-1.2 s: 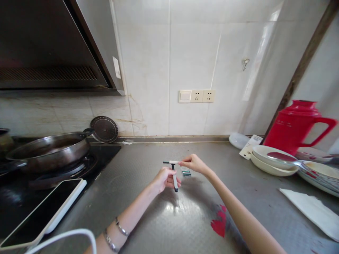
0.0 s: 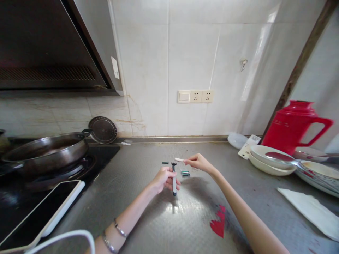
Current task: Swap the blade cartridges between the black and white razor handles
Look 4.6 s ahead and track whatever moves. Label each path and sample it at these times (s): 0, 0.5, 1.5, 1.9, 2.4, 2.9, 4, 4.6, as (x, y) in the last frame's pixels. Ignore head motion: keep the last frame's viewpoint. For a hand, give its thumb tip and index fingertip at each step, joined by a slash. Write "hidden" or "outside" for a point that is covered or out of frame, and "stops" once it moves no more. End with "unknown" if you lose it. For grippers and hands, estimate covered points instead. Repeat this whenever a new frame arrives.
black and white razor handle: (174, 180) (175, 181) (173, 166) (174, 167) (174, 169) (173, 170) (169, 169) (167, 168)
left hand: (177, 173)/(174, 173) (180, 175)/(175, 174) (177, 169)/(175, 168) (177, 171)/(176, 170) (177, 173)/(175, 172) (176, 165)/(175, 164) (175, 166)/(170, 165) (172, 164)/(167, 163)
right hand: (184, 161)/(185, 167) (184, 162)/(186, 168) (187, 164)/(190, 172) (185, 163)/(193, 171) (187, 163)/(195, 171) (180, 158)/(183, 166) stops

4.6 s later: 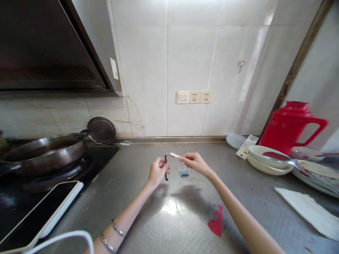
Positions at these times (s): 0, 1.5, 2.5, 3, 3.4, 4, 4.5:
white toothbrush: hidden (170, 191) (176, 188) stops
left hand: (171, 164)/(166, 163) (164, 159)/(161, 160) (170, 163)/(167, 164) (170, 163)/(167, 165) (170, 164)/(168, 165) (173, 164)/(170, 164) (176, 167)/(173, 166)
right hand: (180, 158)/(182, 165) (172, 175)/(173, 176) (186, 172)/(182, 173) (186, 172)/(183, 173) (186, 172)/(184, 173) (182, 166)/(182, 167) (178, 168)/(176, 169)

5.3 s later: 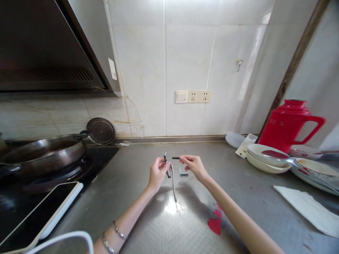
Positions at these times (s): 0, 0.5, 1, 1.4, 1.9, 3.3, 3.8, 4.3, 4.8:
black and white razor handle: (167, 166) (171, 170) (172, 173) (173, 173) (172, 173) (166, 165) (165, 171) (163, 177) (163, 177)
green and black blade cartridge: (176, 158) (175, 157) (172, 160) (172, 160) (172, 161) (159, 153) (164, 155) (163, 168) (163, 167)
left hand: (170, 162)/(166, 162) (178, 171)/(172, 172) (180, 174)/(173, 175) (180, 173)/(172, 174) (179, 172)/(172, 176) (166, 158)/(167, 156) (170, 161)/(170, 164) (146, 156)/(146, 155) (152, 161)/(153, 159)
right hand: (180, 157)/(178, 161) (179, 157)/(177, 160) (177, 160)/(175, 163) (177, 160)/(175, 163) (176, 160)/(175, 164) (172, 169)/(172, 176) (167, 175)/(171, 183) (165, 178)/(166, 184) (165, 179)/(166, 185)

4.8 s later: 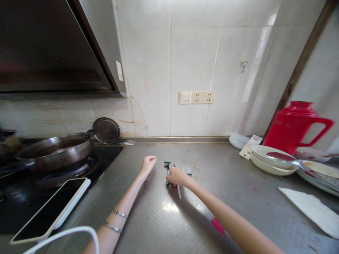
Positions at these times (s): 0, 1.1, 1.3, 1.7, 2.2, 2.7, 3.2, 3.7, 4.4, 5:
green and black blade cartridge: (167, 162) (168, 162) (168, 162) (168, 161) (180, 159) (185, 163) (189, 169) (186, 170) stops
left hand: (156, 159)/(158, 158) (165, 161)/(167, 163) (166, 162)/(167, 164) (165, 161)/(166, 164) (178, 159)/(179, 161) (182, 166)/(184, 164) (174, 163)/(175, 160) (173, 164)/(173, 162) (172, 164)/(172, 165) (174, 164)/(175, 165)
right hand: (170, 178)/(170, 183) (199, 167)/(202, 175) (199, 168)/(203, 175) (198, 168)/(201, 176) (190, 163)/(188, 159) (190, 165)/(188, 165) (194, 170)/(193, 171) (192, 171)/(190, 172) (191, 170)/(190, 171) (187, 171)/(186, 172)

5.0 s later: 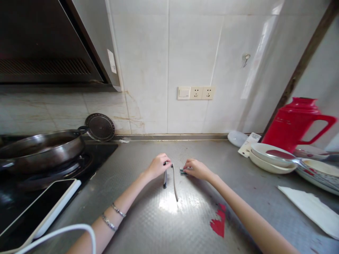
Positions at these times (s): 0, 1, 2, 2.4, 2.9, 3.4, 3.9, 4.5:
black and white razor handle: (165, 177) (165, 177) (165, 177) (165, 177) (165, 177) (166, 176) (166, 179) (184, 187)
white toothbrush: (174, 183) (174, 183) (174, 183) (174, 183) (174, 183) (174, 183) (174, 183) (174, 174)
green and black blade cartridge: (183, 170) (179, 165) (185, 167) (184, 169) (183, 169) (184, 169) hidden hidden
green and black blade cartridge: hidden hidden hidden hidden hidden (164, 163) (163, 164) (178, 162)
left hand: (171, 163)/(172, 165) (180, 162)/(179, 168) (179, 165)/(179, 166) (179, 165)/(179, 167) (179, 165)/(180, 167) (167, 178)/(164, 179) (167, 180)/(164, 180) (182, 185)/(179, 187)
right hand: (184, 170)/(184, 172) (183, 168)/(180, 168) (188, 167)/(188, 169) (189, 168)/(188, 170) (188, 169)/(185, 169) (187, 167)/(185, 170) (187, 181)/(185, 186) (181, 174)/(185, 185)

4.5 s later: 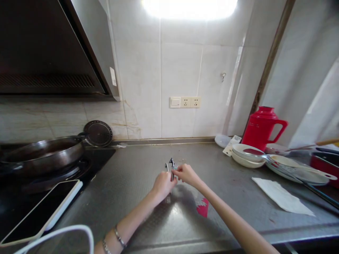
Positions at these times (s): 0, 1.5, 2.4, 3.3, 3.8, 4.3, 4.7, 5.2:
black and white razor handle: (172, 171) (220, 177) (217, 169) stops
white toothbrush: (167, 170) (176, 169) (224, 167) (226, 173) stops
green and black blade cartridge: (171, 161) hidden (209, 162) stops
clear plastic cartridge case: (177, 169) (177, 169) (176, 168) (177, 169) (202, 178) (228, 167) (228, 168) (228, 170)
left hand: (174, 179)/(172, 182) (175, 177)/(173, 180) (175, 172)/(175, 164) (176, 172)/(175, 161) (204, 187)/(201, 168) (190, 175)/(188, 162) (180, 171)/(178, 161) (164, 168)/(163, 160)
right hand: (174, 170)/(177, 179) (202, 163)/(205, 170) (222, 165)/(224, 173) (221, 168)/(223, 172) (206, 186)/(200, 175) (229, 173)/(223, 164) (234, 173)/(225, 166) (223, 164)/(216, 156)

